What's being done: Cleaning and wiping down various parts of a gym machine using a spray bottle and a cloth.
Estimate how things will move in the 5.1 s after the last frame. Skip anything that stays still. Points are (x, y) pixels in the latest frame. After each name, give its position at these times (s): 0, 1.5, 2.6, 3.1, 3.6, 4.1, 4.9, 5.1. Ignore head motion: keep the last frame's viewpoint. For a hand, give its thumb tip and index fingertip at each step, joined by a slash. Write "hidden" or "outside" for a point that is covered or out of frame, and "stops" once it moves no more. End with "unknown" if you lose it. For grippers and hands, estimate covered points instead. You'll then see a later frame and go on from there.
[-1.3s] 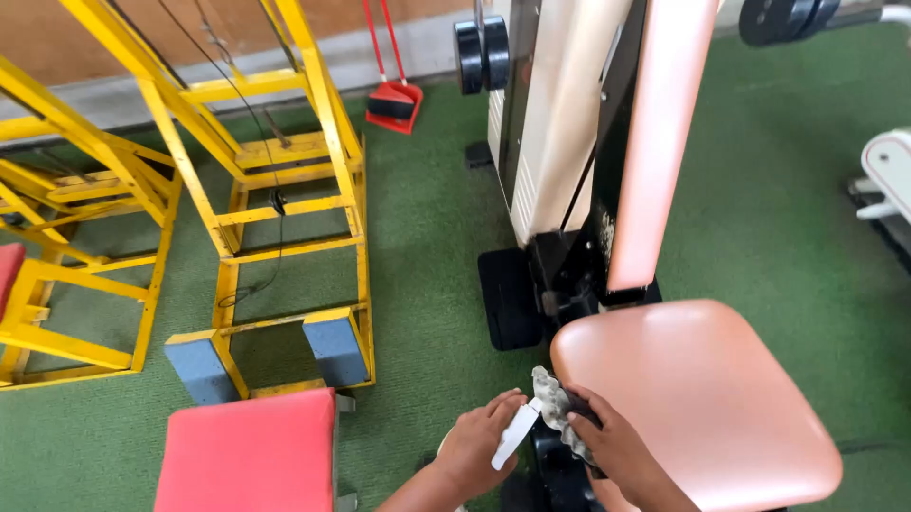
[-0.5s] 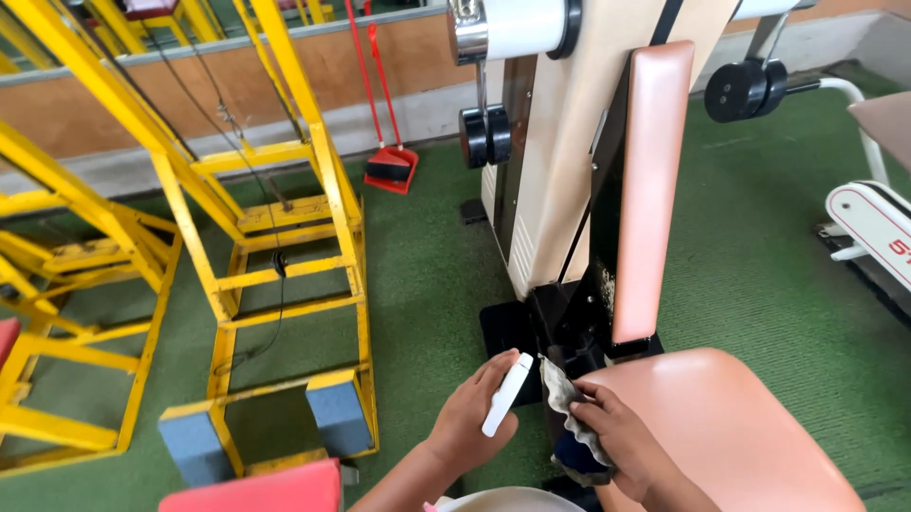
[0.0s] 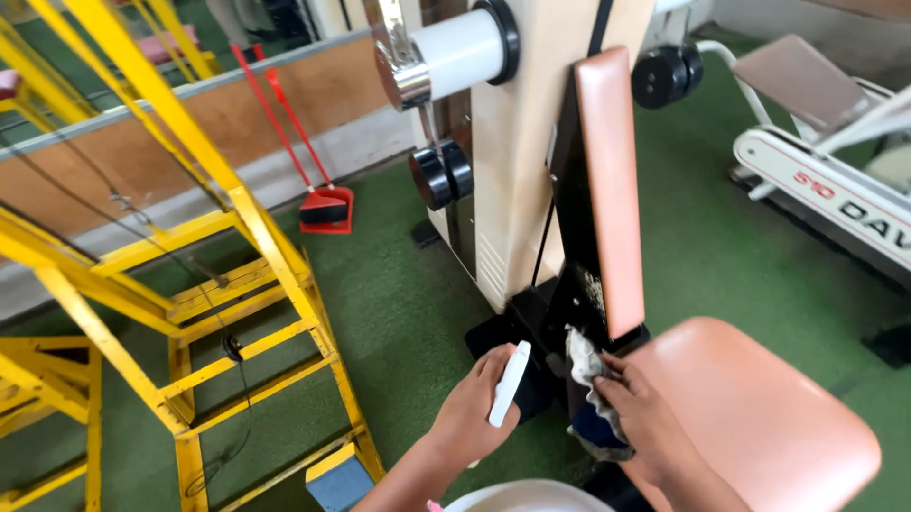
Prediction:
spray bottle with white trigger head: (504, 394) (507, 184) (490, 175) (481, 149) (470, 104) (452, 116) (466, 78) (460, 73)
gray and dark cleaning cloth: (594, 395) (590, 155) (581, 272) (557, 62) (531, 16) outside outside outside
left hand: (510, 404)/(509, 348) (512, 184)/(511, 158) (495, 176)/(501, 150) (489, 144)/(490, 116) (481, 103)/(474, 60) (457, 122)/(451, 82) (475, 82)/(467, 41) (469, 75)/(460, 33)
right hand: (601, 379)/(596, 361) (591, 156)/(606, 134) (581, 252)/(595, 255) (531, 89)/(544, 57) (506, 61)/(504, 25) outside outside outside

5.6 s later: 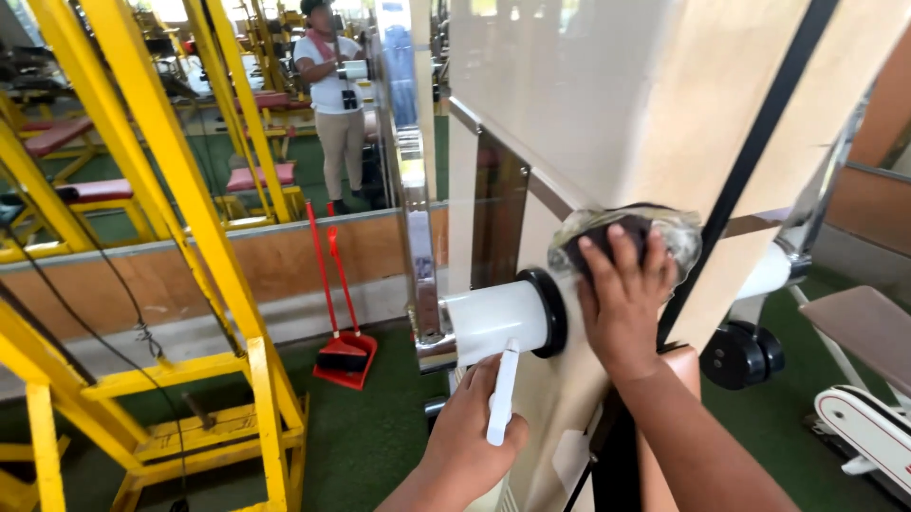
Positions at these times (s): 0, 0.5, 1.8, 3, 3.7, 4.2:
spray bottle with white trigger head: (500, 410) (453, 436) (456, 455) (431, 488) (418, 500) outside
gray and dark cleaning cloth: (626, 247) (512, 320) (545, 304) (480, 357) (476, 317) (456, 446)
left hand: (513, 415)/(501, 351) (461, 437)/(446, 377) (476, 442)/(461, 400) (448, 487)/(440, 427) (434, 499)/(422, 439) (406, 503)/(392, 448)
right hand: (577, 287)/(585, 247) (470, 323)/(472, 295) (570, 321)/(564, 303) (452, 404)/(448, 370) (446, 314)/(456, 318) (448, 465)/(451, 434)

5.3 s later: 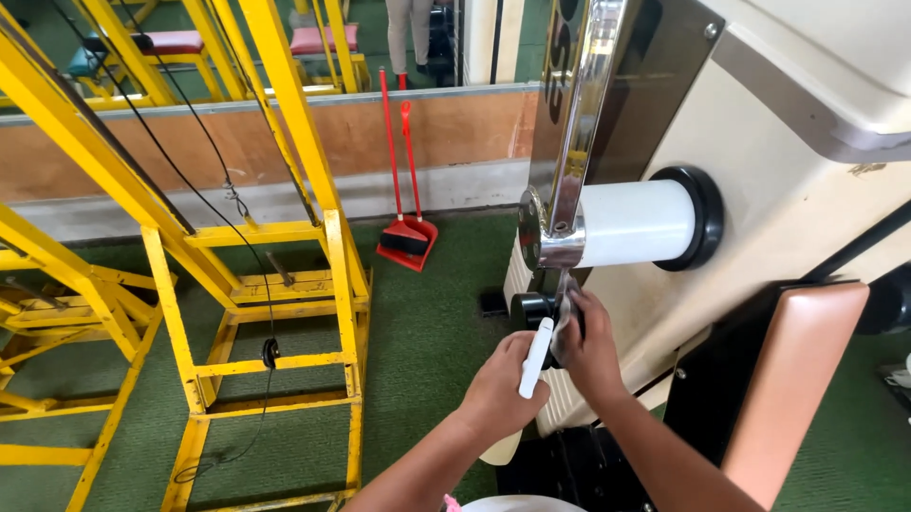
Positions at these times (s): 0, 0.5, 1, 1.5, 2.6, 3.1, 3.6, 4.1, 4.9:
spray bottle with white trigger head: (527, 381) (485, 352) (469, 353) (521, 367) (549, 384) (556, 392) (540, 399) (536, 396) (517, 439)
gray and dark cleaning cloth: (567, 316) (555, 337) (528, 287) (633, 324) (656, 202) (691, 218) (639, 199) (617, 276) (610, 349)
left hand: (542, 385)/(538, 335) (504, 346)/(490, 303) (485, 352)/(478, 306) (540, 366)/(538, 317) (573, 386)/(569, 332) (578, 398)/(570, 340) (561, 402)/(557, 345) (557, 393)/(550, 340) (541, 436)/(524, 377)
right hand: (569, 318)/(575, 296) (541, 380)/(532, 354) (514, 326)/(508, 304) (622, 349)/(641, 323) (631, 174)/(636, 193) (637, 240)/(650, 218) (610, 185)/(617, 186) (584, 300)/(600, 277) (638, 331)/(615, 318)

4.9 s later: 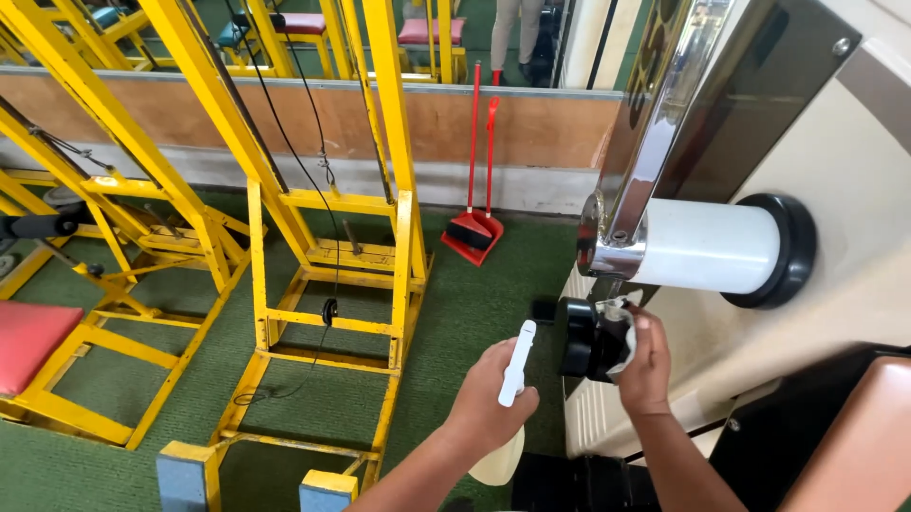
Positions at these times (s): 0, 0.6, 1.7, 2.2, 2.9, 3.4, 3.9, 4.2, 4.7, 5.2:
spray bottle with white trigger head: (508, 391) (525, 384) (494, 357) (499, 400) (482, 394) (506, 380) (521, 363) (540, 337) (632, 325) (655, 276)
gray and dark cleaning cloth: (616, 336) (611, 320) (579, 327) (562, 316) (538, 350) (557, 358) (580, 337) (596, 325) (677, 334) (694, 293)
left hand: (530, 391)/(524, 339) (545, 385)/(542, 335) (512, 350)/(497, 309) (514, 400)/(506, 355) (496, 395)/(494, 350) (519, 387)/(526, 341) (533, 370)/(543, 327) (548, 347)/(562, 307) (640, 339)/(661, 307) (665, 287)/(691, 267)
right hand: (645, 320)/(626, 307) (621, 306)/(621, 297) (555, 364)/(550, 331) (538, 356)/(540, 329) (543, 336)/(535, 347) (571, 340)/(557, 345) (607, 324)/(589, 323) (619, 323)/(601, 316) (692, 337)/(681, 327) (708, 295)/(698, 294)

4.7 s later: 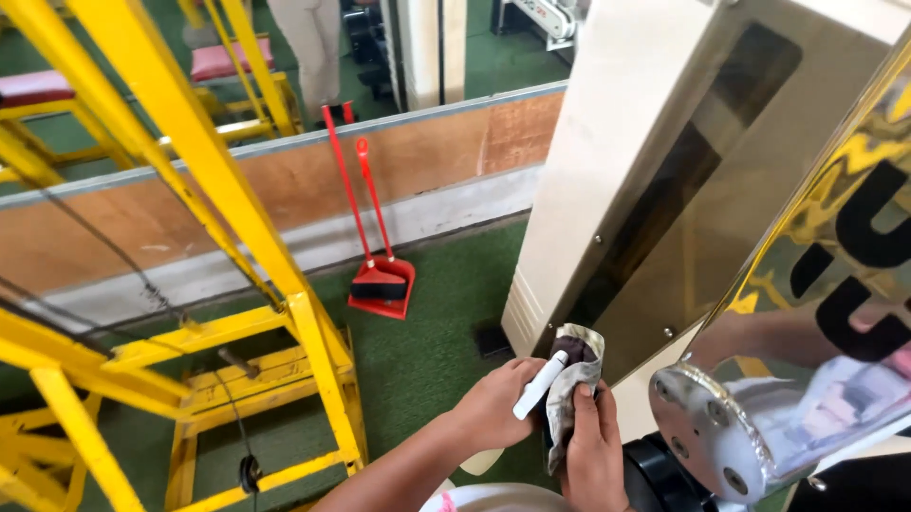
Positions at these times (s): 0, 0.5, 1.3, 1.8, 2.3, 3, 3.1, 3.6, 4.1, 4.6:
spray bottle with white trigger head: (527, 398) (532, 324) (532, 253) (569, 319) (582, 395) (597, 357) (595, 341) (588, 268) (588, 280) (607, 268)
gray and dark cleaning cloth: (572, 387) (573, 323) (572, 278) (615, 343) (624, 443) (647, 455) (647, 454) (644, 467) (635, 462) (637, 475)
left hand: (539, 414)/(548, 365) (546, 336)/(563, 302) (532, 269)/(578, 247) (568, 338)/(626, 312) (578, 417)/(637, 398) (595, 376)/(666, 358) (591, 356)/(676, 345) (593, 301)/(699, 264) (592, 311)/(700, 281) (617, 298)/(709, 260)
right hand: (587, 390)/(573, 374) (586, 324)/(576, 320) (582, 277)/(595, 278) (628, 342)/(643, 339) (641, 450)/(660, 444) (661, 476)/(688, 474) (658, 486)/(689, 488) (648, 501)/(679, 499) (640, 498)/(669, 493) outside/(672, 511)

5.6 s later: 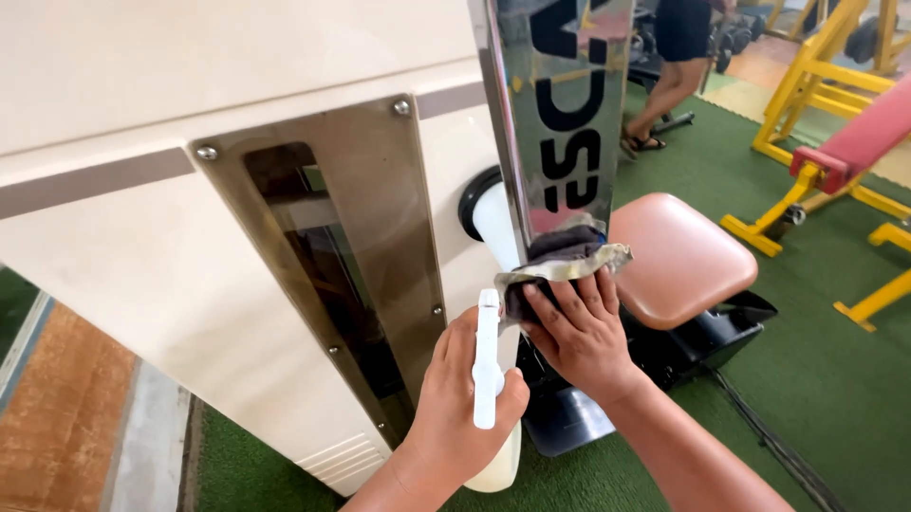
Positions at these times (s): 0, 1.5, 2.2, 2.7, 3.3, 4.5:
spray bottle with white trigger head: (487, 387) (488, 372) (467, 368) (470, 381) (469, 381) (311, 357)
gray and dark cleaning cloth: (558, 277) outside (545, 250) (551, 303) (537, 360) (435, 333)
left hand: (515, 378)/(492, 308) (514, 373)/(488, 308) (492, 366)/(464, 303) (490, 378)/(473, 324) (481, 373)/(455, 325) (320, 347)/(297, 307)
right hand: (528, 321)/(528, 283) (515, 48)/outside (529, 304)/(510, 270) (554, 340)/(514, 332) (550, 387)/(529, 382) (439, 369)/(425, 334)

